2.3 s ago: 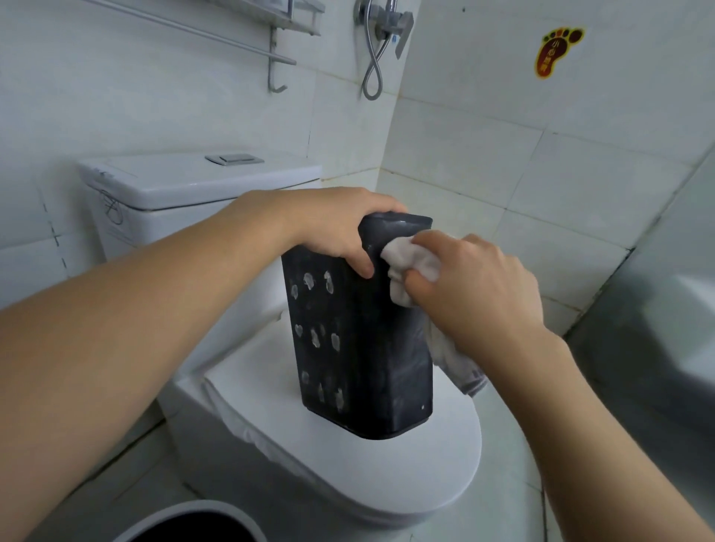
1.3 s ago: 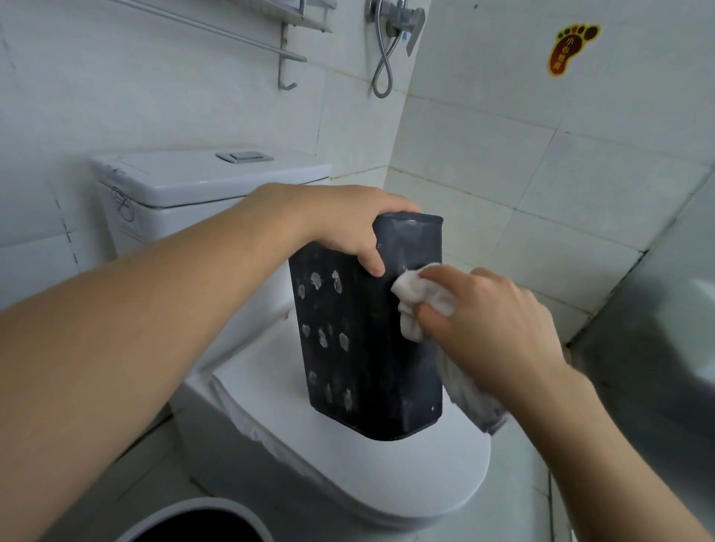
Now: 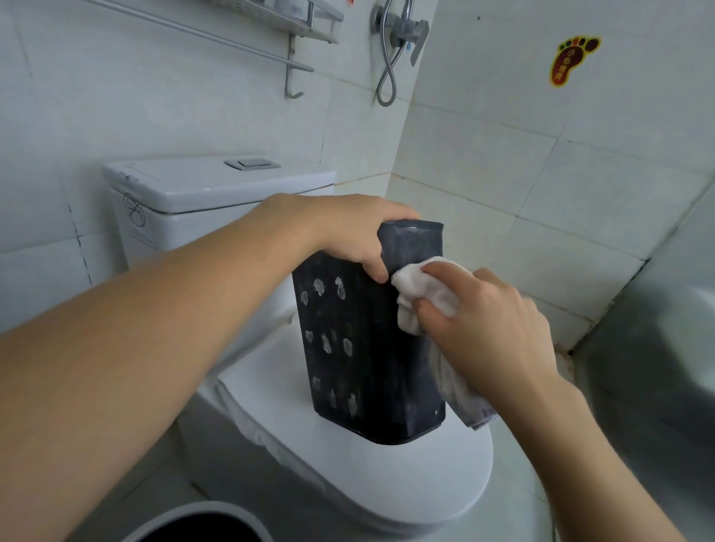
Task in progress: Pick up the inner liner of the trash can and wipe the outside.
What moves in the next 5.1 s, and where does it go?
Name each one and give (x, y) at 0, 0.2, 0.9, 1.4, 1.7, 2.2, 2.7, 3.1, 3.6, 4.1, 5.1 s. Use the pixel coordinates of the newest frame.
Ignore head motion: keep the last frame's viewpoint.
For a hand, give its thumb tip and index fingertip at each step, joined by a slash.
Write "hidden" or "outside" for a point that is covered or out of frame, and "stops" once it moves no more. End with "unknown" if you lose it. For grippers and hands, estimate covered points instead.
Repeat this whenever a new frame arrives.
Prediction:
black trash can liner: (371, 330) (369, 331) (369, 329) (369, 331) (369, 331) (371, 333) (375, 333) (375, 331) (381, 335) (390, 337) (331, 353)
white cleaning cloth: (425, 302) (424, 300) (444, 294) (448, 294) (418, 285) (422, 268) (423, 282) (434, 292) (451, 285) (481, 293) (432, 307)
left hand: (386, 279)/(423, 227) (382, 280)/(418, 227) (383, 276)/(416, 225) (382, 278)/(416, 221) (383, 283)/(418, 238) (383, 286)/(427, 236) (390, 286)/(428, 240) (394, 283)/(426, 234) (403, 286)/(437, 235) (416, 291)/(445, 220) (368, 277)/(369, 264)
right hand: (424, 293)/(423, 274) (423, 291)/(422, 274) (445, 279)/(442, 273) (448, 278)/(446, 273) (414, 276)/(413, 252) (421, 257)/(417, 235) (420, 275)/(420, 256) (431, 278)/(432, 270) (448, 272)/(447, 260) (480, 273)/(479, 271) (431, 297)/(429, 272)

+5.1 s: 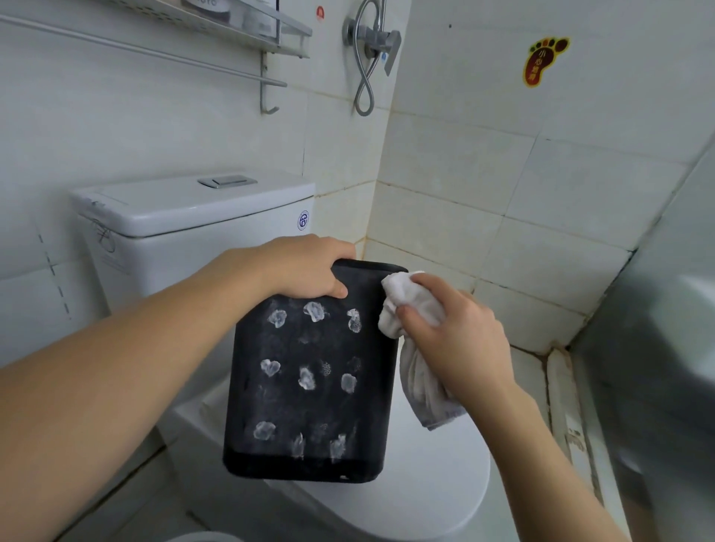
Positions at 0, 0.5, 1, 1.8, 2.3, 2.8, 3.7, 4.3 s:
black trash can liner: (313, 369) (313, 370) (325, 355) (322, 355) (322, 358) stops
white cleaning cloth: (411, 315) (412, 321) (412, 300) (396, 295) (390, 294) (398, 327) (382, 290) (384, 284)
left hand: (347, 289)/(347, 276) (344, 294)/(361, 267) (355, 287)/(376, 255) (351, 284)/(368, 249) (352, 283)/(366, 245) (353, 286)/(367, 249) (350, 288)/(373, 252) (350, 286)/(372, 244)
right hand: (409, 305)/(406, 280) (406, 313)/(410, 288) (410, 294)/(413, 267) (394, 287)/(395, 263) (390, 290)/(388, 265) (395, 318)/(395, 293) (380, 288)/(386, 267) (380, 279)/(390, 258)

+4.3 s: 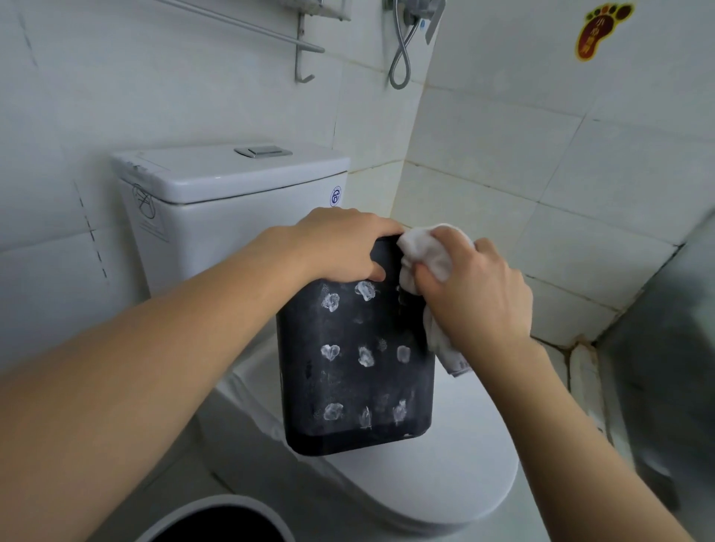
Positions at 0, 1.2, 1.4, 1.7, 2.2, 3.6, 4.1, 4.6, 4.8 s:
white cleaning cloth: (428, 265) (436, 292) (433, 291) (446, 290) (445, 287) (424, 272) (431, 262) (430, 263) (429, 282)
left hand: (391, 264)/(415, 222) (391, 268)/(405, 237) (390, 266)/(403, 238) (391, 269)/(404, 235) (390, 273)/(409, 238) (377, 271)/(408, 233) (379, 269)/(411, 226) (378, 270)/(412, 229) (378, 269)/(408, 232)
right hand: (425, 259)/(436, 237) (427, 297)/(441, 262) (423, 297)/(438, 263) (435, 293)/(452, 258) (433, 287)/(449, 254) (432, 305)/(430, 283) (439, 266)/(431, 239) (436, 267)/(431, 243) (436, 291)/(432, 270)

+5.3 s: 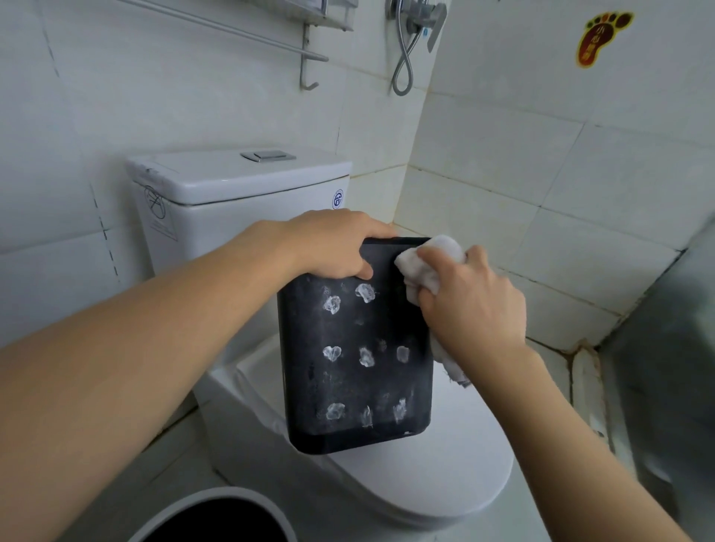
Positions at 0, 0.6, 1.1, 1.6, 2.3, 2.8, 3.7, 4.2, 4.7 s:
white cleaning cloth: (426, 269) (419, 273) (420, 265) (431, 266) (444, 324) (435, 315) (412, 286) (416, 318) (416, 325)
left hand: (375, 268)/(407, 228) (374, 265)/(404, 229) (374, 264)/(405, 226) (376, 260)/(405, 221) (378, 306)/(393, 227) (370, 309)/(380, 228) (373, 317)/(380, 230) (370, 316)/(368, 231) (371, 318)/(370, 232)
right hand: (432, 278)/(428, 254) (431, 287)/(427, 267) (430, 279)/(426, 259) (438, 269)/(431, 245) (435, 322)/(435, 294) (429, 316)/(428, 288) (412, 292)/(417, 270) (417, 322)/(413, 293) (414, 330)/(414, 302)

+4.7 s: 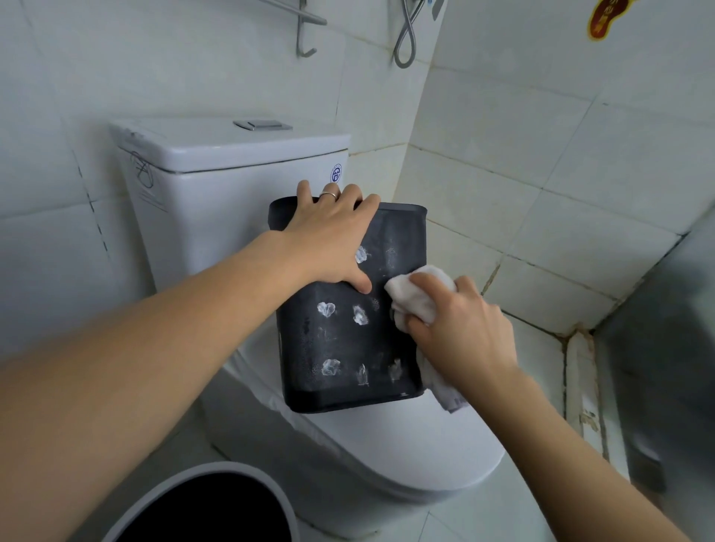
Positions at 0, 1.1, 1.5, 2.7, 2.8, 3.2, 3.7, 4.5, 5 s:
white cleaning cloth: (416, 302) (434, 313) (425, 305) (420, 300) (421, 306) (411, 280) (412, 282) (417, 288) (410, 265)
right hand: (414, 306)/(414, 278) (432, 327)/(441, 290) (424, 329)/(425, 287) (401, 303)/(417, 274) (404, 311)/(420, 285) (402, 286)/(418, 258) (400, 287)/(419, 261) (408, 296)/(425, 271) (408, 265)/(420, 246)

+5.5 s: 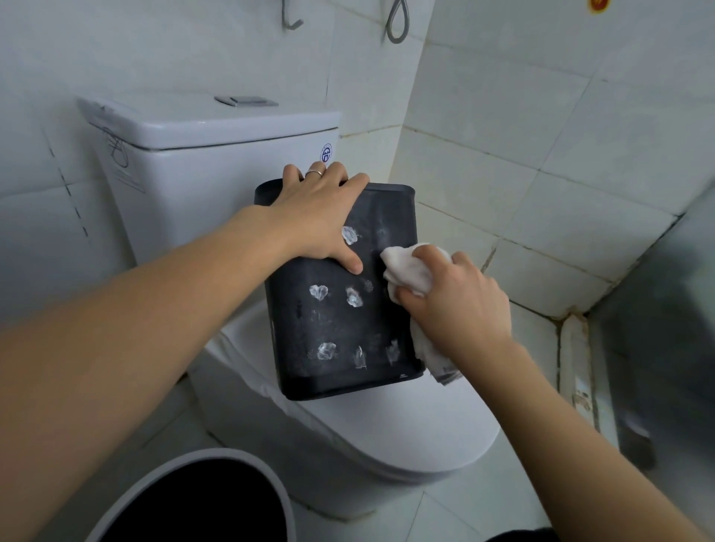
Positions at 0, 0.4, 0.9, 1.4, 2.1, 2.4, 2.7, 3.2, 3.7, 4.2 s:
white cleaning cloth: (411, 279) (418, 296) (418, 319) (411, 337) (402, 326) (403, 323) (401, 333) (403, 341) (396, 333) (393, 329)
left hand: (363, 274)/(360, 190) (372, 288)/(389, 185) (376, 291)/(373, 182) (372, 291)/(372, 187) (371, 292)/(366, 190) (371, 291)/(360, 191) (370, 293)/(365, 189) (370, 293)/(363, 191) (369, 292)/(360, 193) (369, 292)/(357, 193)
right hand: (398, 281)/(415, 256) (405, 300)/(421, 274) (406, 320)/(418, 295) (406, 348)/(419, 325) (401, 335)/(412, 309) (402, 330)/(418, 306) (400, 337)/(412, 314) (402, 359)/(416, 338) (400, 353)/(415, 332) (397, 341)/(410, 316)

